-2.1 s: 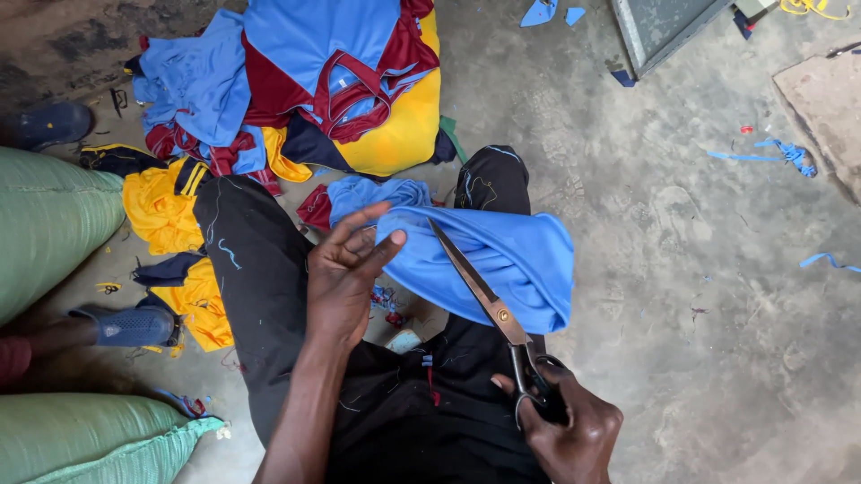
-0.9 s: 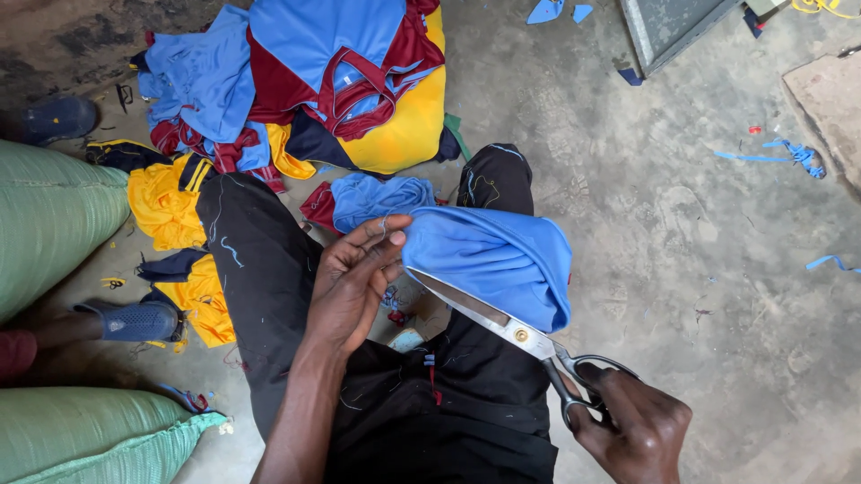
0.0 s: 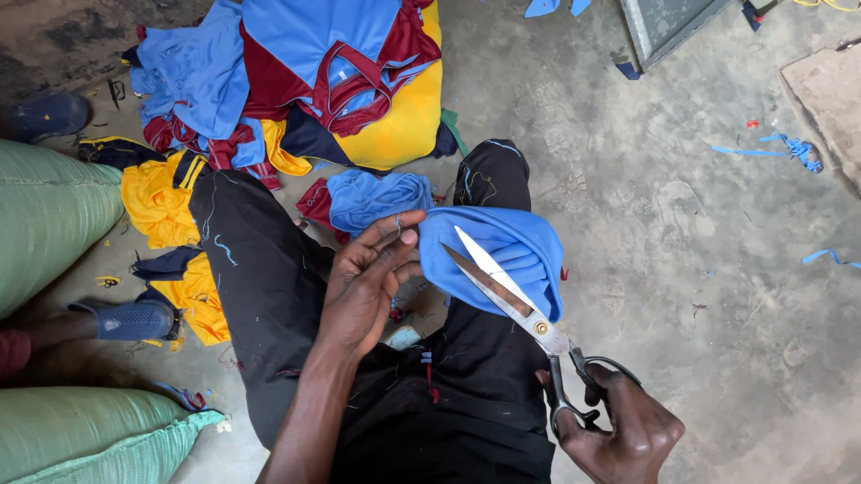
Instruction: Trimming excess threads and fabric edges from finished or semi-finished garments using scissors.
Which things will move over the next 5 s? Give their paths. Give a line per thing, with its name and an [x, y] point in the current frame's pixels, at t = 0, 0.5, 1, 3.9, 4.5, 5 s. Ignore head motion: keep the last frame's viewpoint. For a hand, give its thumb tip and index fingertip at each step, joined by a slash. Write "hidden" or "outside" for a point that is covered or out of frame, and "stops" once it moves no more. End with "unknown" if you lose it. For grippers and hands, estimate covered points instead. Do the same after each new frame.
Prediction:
large black-handled scissors: [541, 328] [504, 356] [431, 418] hidden [432, 404] [432, 404]
blue and maroon jersey: [492, 258] [484, 262] [478, 255] [379, 321] [493, 269] [499, 283]
left hand: [412, 243]/[422, 213] [413, 237]/[414, 208] [389, 238]/[392, 210] [501, 321]/[493, 329] [303, 198]/[284, 193] [455, 249]/[453, 243]
right hand: [568, 389]/[586, 376] [566, 420]/[553, 398] [510, 453]/[489, 429] [693, 445]/[662, 405] [737, 290]/[747, 309] [551, 291]/[559, 275]

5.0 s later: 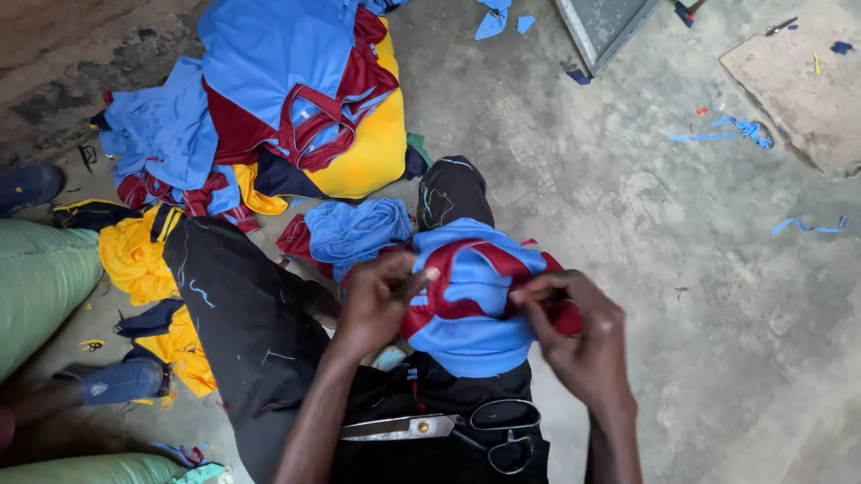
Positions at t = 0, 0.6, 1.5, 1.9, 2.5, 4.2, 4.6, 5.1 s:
blue and maroon jersey: [471, 298] [480, 286] [466, 299] [555, 265] [460, 258] outside [202, 15] [202, 15]
blue and maroon jersey: [347, 231] [347, 231] [347, 231] [347, 231] [347, 231] [347, 231] [347, 231] [246, 135]
left hand: [427, 272]/[425, 266] [458, 321]/[454, 297] [397, 342]/[418, 312] [387, 345]/[386, 325] [440, 350]/[419, 320] outside [305, 174]/[302, 165] [359, 186]/[355, 182]
right hand: [518, 300]/[524, 284] [468, 325]/[468, 317] [529, 331]/[527, 315] [778, 1]/outside [489, 368]/[496, 300] outside [345, 154]/[341, 149] [351, 183]/[345, 170]

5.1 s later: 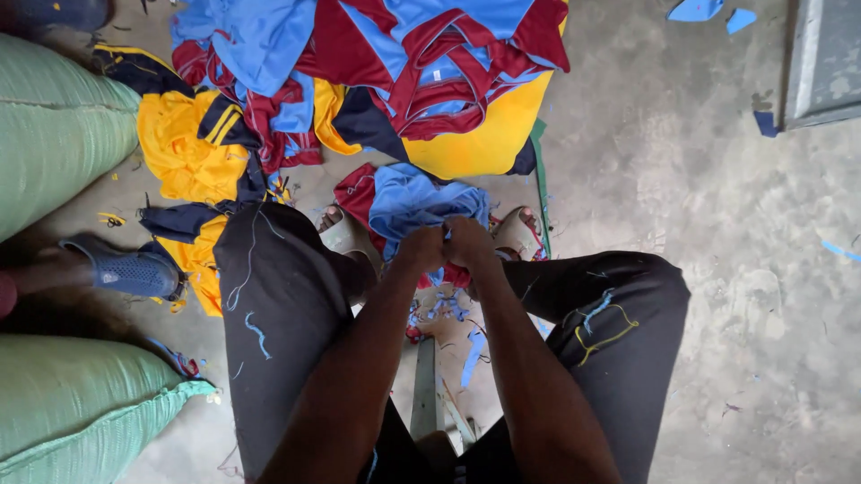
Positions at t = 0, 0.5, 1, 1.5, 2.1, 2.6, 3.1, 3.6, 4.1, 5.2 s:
blue and maroon jersey: [420, 212] [437, 159] [443, 219] [470, 240] [441, 288] [453, 285] [463, 313] [464, 185] [451, 320] [476, 247]
left hand: [447, 250]/[442, 244] [455, 235]/[431, 226] [457, 204]/[444, 200] [411, 214]/[410, 218] [416, 252]/[403, 247] [440, 266]/[412, 227] [445, 335]/[457, 305] [430, 303]/[432, 279] [418, 265]/[426, 266] [367, 195]/[378, 189]
right hand: [445, 248]/[442, 233] [449, 227]/[455, 232] [458, 246]/[456, 205] [531, 204]/[515, 189] [527, 262]/[513, 249] [485, 304]/[490, 274] [520, 295]/[513, 275] [496, 280]/[504, 264] [528, 291]/[527, 273] [673, 207]/[658, 202]

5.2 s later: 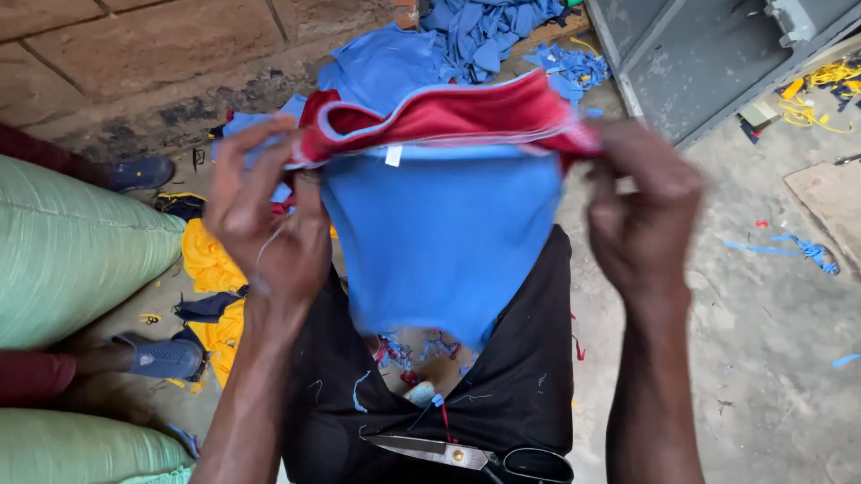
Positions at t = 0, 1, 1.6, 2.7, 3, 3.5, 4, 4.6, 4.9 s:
large black-handled scissors: [459, 454] [459, 454] [459, 454] [459, 454] [457, 454] [550, 447] [640, 360] [637, 331] [622, 326]
blue and maroon jersey: [437, 215] [427, 171] [448, 245] [536, 283] [547, 284] [536, 285] stops
left hand: [312, 156]/[321, 149] [349, 281]/[339, 267] [357, 191]/[363, 180] [479, 291]/[488, 285] [536, 296]/[543, 284] [521, 287]/[517, 286] [512, 284]/[523, 277] [504, 284]/[519, 279] [503, 288]/[520, 278]
right hand: [594, 145]/[577, 140] [539, 254]/[541, 264] [572, 186]/[568, 173] [562, 462]/[559, 448] outside/[518, 466] outside [661, 436]/[694, 422] [670, 402]/[702, 374] [668, 390]/[681, 367]

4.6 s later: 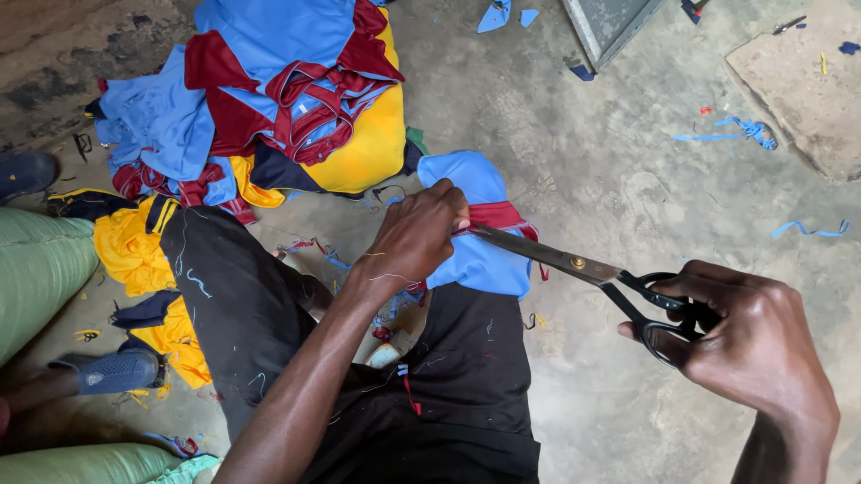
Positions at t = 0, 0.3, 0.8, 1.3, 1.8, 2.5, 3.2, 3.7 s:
large black-handled scissors: [579, 265] [563, 262] [553, 276] [577, 260] [595, 324] [577, 364] [537, 339] [555, 362]
left hand: [439, 235]/[453, 226] [439, 238]/[455, 225] [436, 232]/[445, 219] [466, 227]/[452, 201] [467, 333]/[472, 324] [473, 285]/[473, 281] [456, 281]/[456, 277] [447, 332]/[435, 324]
right hand: [620, 331]/[650, 296] [618, 319]/[629, 291] [609, 327]/[619, 302] [617, 323]/[638, 304] [652, 393]/[654, 376] [616, 427]/[636, 404] [607, 415]/[597, 393] [604, 428]/[613, 407]

